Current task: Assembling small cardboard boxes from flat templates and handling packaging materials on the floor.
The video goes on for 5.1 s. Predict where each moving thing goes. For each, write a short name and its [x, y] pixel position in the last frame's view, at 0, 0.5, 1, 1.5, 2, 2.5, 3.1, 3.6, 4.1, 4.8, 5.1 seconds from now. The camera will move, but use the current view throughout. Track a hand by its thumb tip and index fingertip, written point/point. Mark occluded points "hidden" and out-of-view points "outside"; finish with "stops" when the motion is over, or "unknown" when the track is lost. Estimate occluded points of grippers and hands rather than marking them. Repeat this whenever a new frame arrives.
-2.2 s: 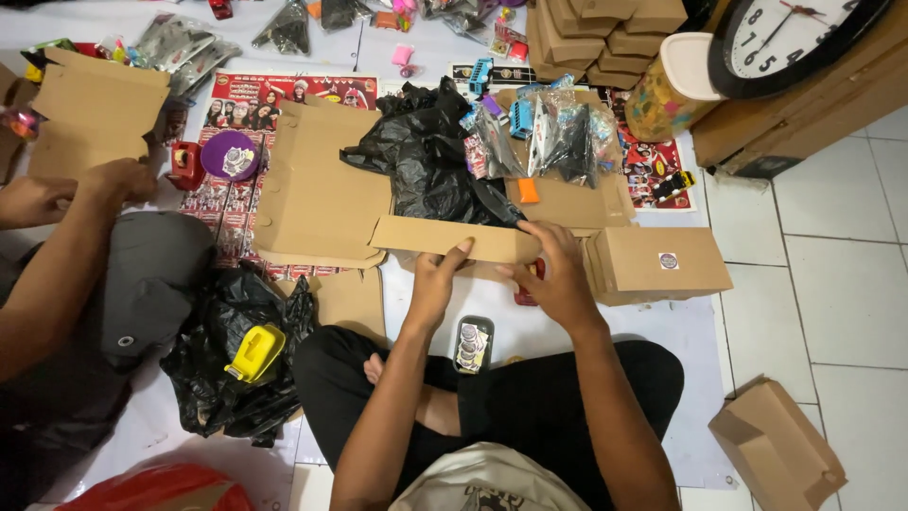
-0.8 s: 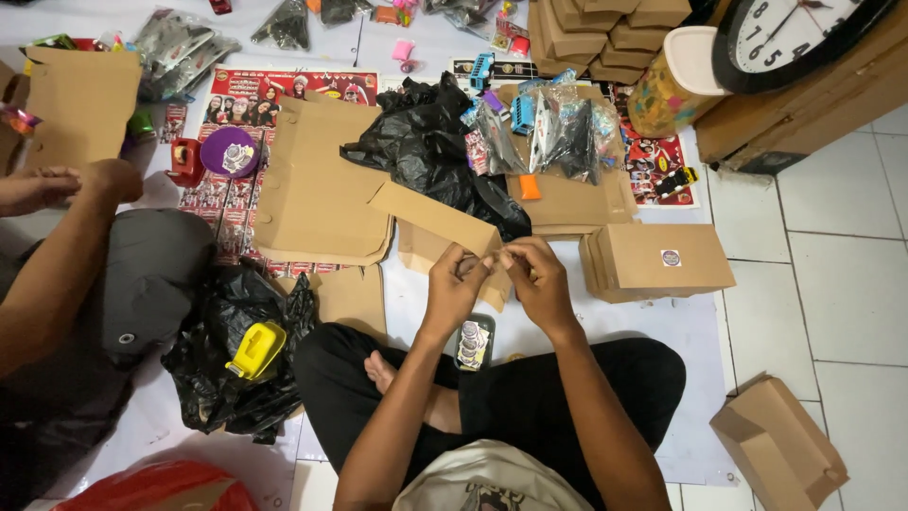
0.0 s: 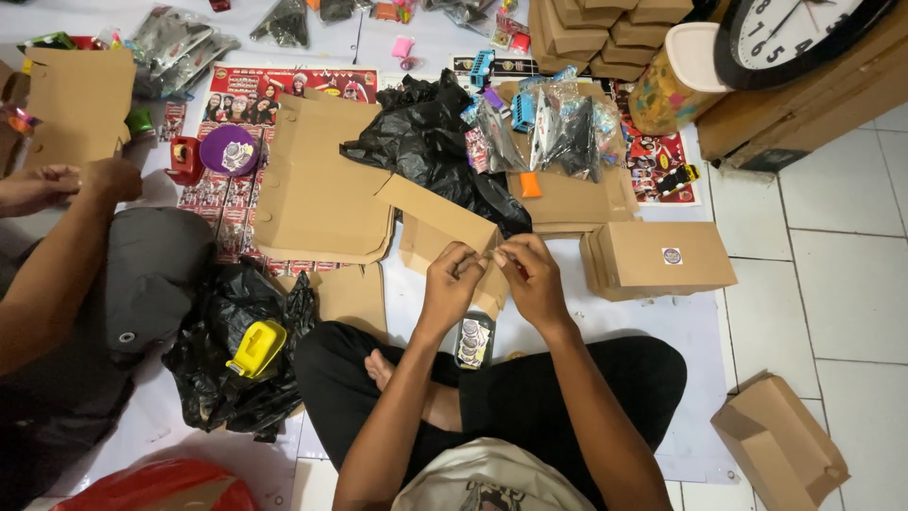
left hand: [480, 263]/[482, 261] [478, 263]/[479, 261] [480, 264]/[486, 263] [484, 263]/[486, 256] [485, 260]/[486, 253] [477, 257]/[479, 253] [474, 255]/[477, 231] [468, 241]/[466, 241] [430, 229]/[436, 229] [459, 230]/[461, 239] [469, 243]/[461, 236]
right hand: [499, 254]/[496, 250] [499, 254]/[494, 250] [496, 255]/[495, 251] [497, 255]/[496, 251] [498, 257]/[495, 252] [491, 258]/[486, 252] [483, 260]/[498, 227] [485, 263]/[498, 222] [496, 261]/[497, 238] [491, 264]/[493, 252] [484, 262]/[500, 244]

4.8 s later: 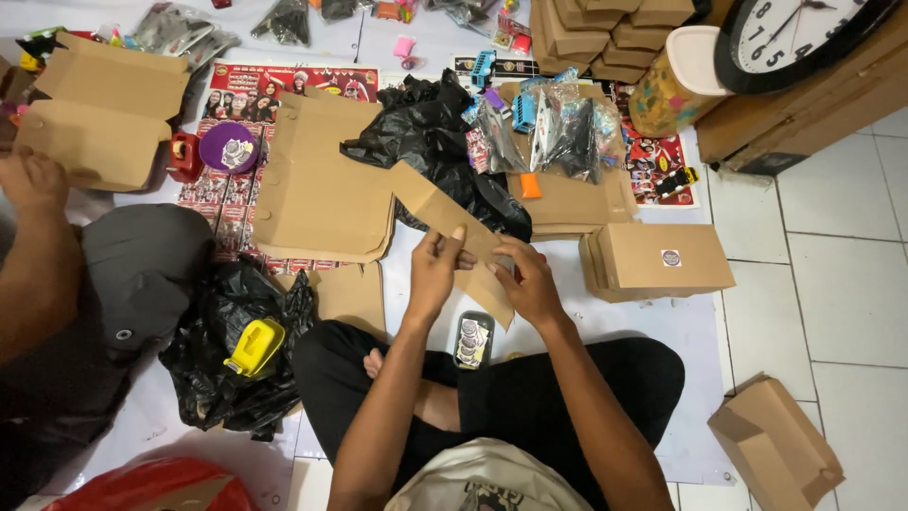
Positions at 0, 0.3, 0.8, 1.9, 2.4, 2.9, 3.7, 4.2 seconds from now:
left hand: [460, 230]/[461, 239] [470, 243]/[462, 236] [486, 240]/[485, 243] [481, 262]/[474, 239] [475, 256]/[475, 241] [480, 258]/[479, 242] [480, 253]/[484, 248] [480, 250]/[483, 243]
right hand: [492, 264]/[493, 251] [485, 261]/[501, 244] [484, 263]/[493, 236] [497, 251]/[488, 244] [500, 249]/[493, 246] stops

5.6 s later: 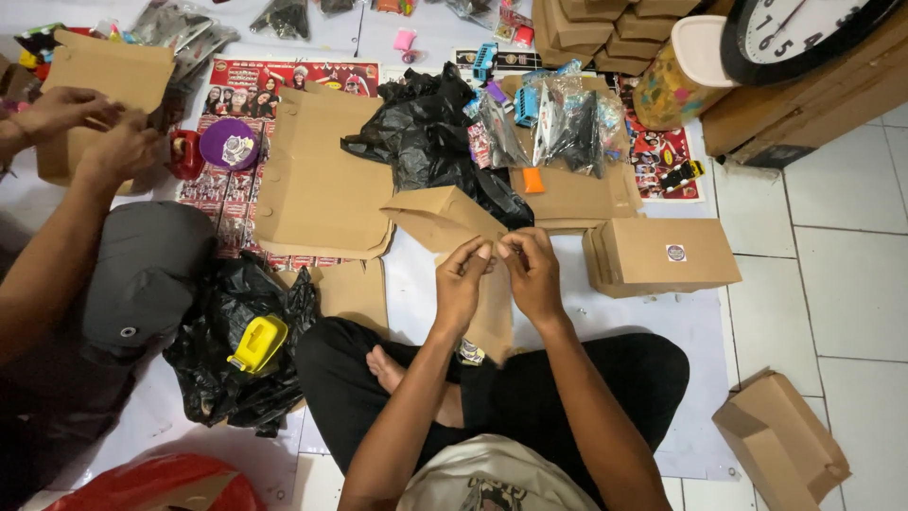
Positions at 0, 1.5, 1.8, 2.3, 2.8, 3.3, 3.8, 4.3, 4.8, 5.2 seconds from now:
brown cardboard box template: [461, 240] [464, 233] [460, 233] [461, 241] [460, 221] [450, 222] [443, 249] [449, 247] [444, 252] [440, 256]
left hand: [487, 249]/[486, 237] [487, 254]/[486, 236] [490, 255]/[486, 235] [492, 260]/[478, 232] [494, 257]/[485, 230] [465, 239]/[458, 227] [489, 247]/[487, 240] [470, 234]/[474, 232] [478, 239]/[472, 232] [493, 244]/[498, 252]
right hand: [501, 244]/[502, 243] [507, 243]/[498, 237] [505, 245]/[499, 240] [501, 249]/[498, 245] [506, 254]/[518, 220] [484, 290]/[498, 237] [497, 271]/[503, 245] [494, 282]/[510, 236] [498, 278]/[521, 240] [502, 266]/[523, 240]

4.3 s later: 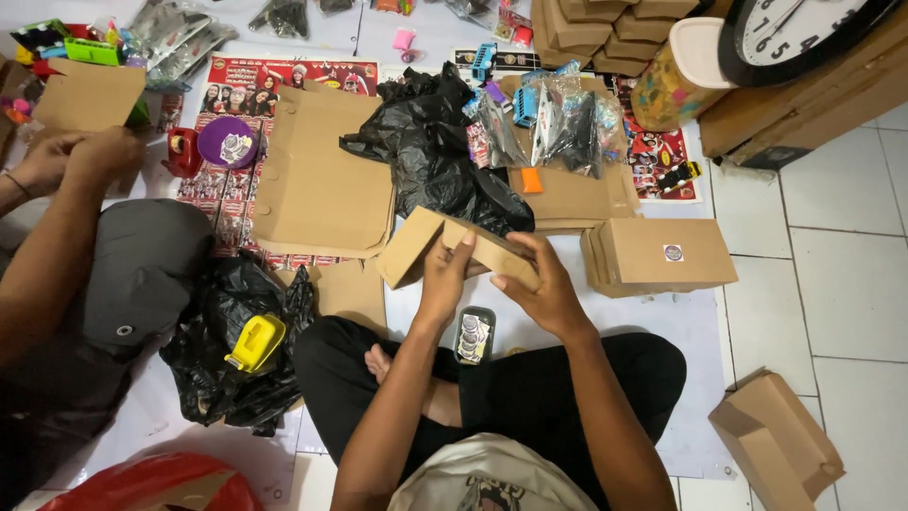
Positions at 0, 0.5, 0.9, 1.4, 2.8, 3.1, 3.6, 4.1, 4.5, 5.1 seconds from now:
brown cardboard box template: [448, 246] [443, 251] [440, 254] [437, 242] [440, 248] [437, 241] stops
left hand: [470, 233]/[473, 230] [478, 237]/[472, 230] [492, 243]/[497, 250] [497, 252]/[488, 235] [491, 262]/[478, 245] stops
right hand: [493, 280]/[510, 234] [498, 276]/[520, 239] [501, 265]/[523, 238] [505, 257]/[508, 245] [507, 251]/[502, 248] [509, 252]/[503, 250] [506, 255]/[501, 252] [494, 260]/[495, 255] [499, 255]/[497, 252] [501, 255]/[498, 257]

